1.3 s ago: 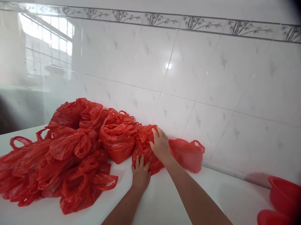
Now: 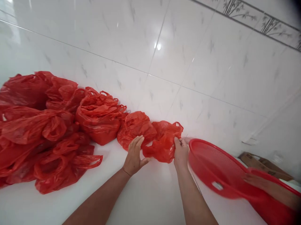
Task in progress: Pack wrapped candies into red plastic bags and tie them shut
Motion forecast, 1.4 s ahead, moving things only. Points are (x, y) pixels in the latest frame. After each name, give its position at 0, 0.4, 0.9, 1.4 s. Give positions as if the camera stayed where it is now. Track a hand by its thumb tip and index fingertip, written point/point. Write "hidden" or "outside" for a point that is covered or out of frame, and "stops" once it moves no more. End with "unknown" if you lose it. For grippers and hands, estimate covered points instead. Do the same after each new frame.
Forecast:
red plastic bag: (162, 149) (162, 160) (157, 153) (162, 163)
left hand: (151, 158)/(143, 137) (161, 162)/(161, 144) (145, 140)/(142, 144) (146, 165)/(142, 169)
right hand: (175, 137)/(175, 140) (164, 159)/(161, 162) (175, 173)/(174, 175) (185, 172)/(183, 170)

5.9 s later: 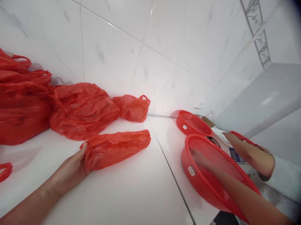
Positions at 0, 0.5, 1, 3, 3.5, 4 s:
handful of wrapped candies: hidden hidden (192, 142) (121, 139) stops

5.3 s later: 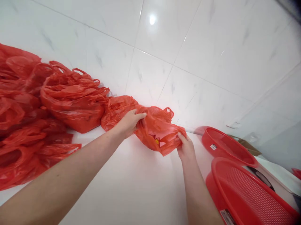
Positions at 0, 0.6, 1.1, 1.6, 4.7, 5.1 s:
red plastic bag: (159, 131) (152, 136) (153, 153) (151, 146) (141, 159) (144, 158)
handful of wrapped candies: (156, 141) (150, 148) (146, 153) hidden hidden hidden
left hand: (147, 116)/(147, 116) (134, 102)/(131, 106) unknown
right hand: (177, 133)/(177, 131) (190, 132)/(189, 131) (175, 148)/(175, 141) unknown

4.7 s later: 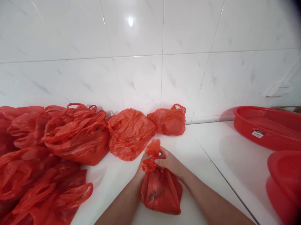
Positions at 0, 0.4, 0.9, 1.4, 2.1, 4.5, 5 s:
red plastic bag: (161, 186) (164, 182) (163, 180) (164, 177) (166, 179) outside outside
left hand: (161, 156)/(159, 158) (162, 156)/(154, 144) (156, 150)/(154, 148) (159, 152)/(159, 152) (161, 157)/(156, 158) outside outside
right hand: (155, 160)/(152, 150) (159, 148)/(160, 153) (164, 151)/(162, 151) (163, 154)/(161, 151) (167, 156)/(162, 149) unknown

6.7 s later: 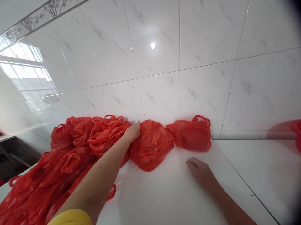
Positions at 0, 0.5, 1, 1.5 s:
red plastic bag: (147, 128) (142, 110) (173, 166) (176, 169)
left hand: (141, 130)/(142, 124) (131, 114)/(134, 109) (165, 162)/(166, 163) (149, 176)/(148, 176)
right hand: (189, 164)/(189, 168) (189, 163)/(189, 168) (180, 170)/(181, 160) (207, 165)/(205, 162)

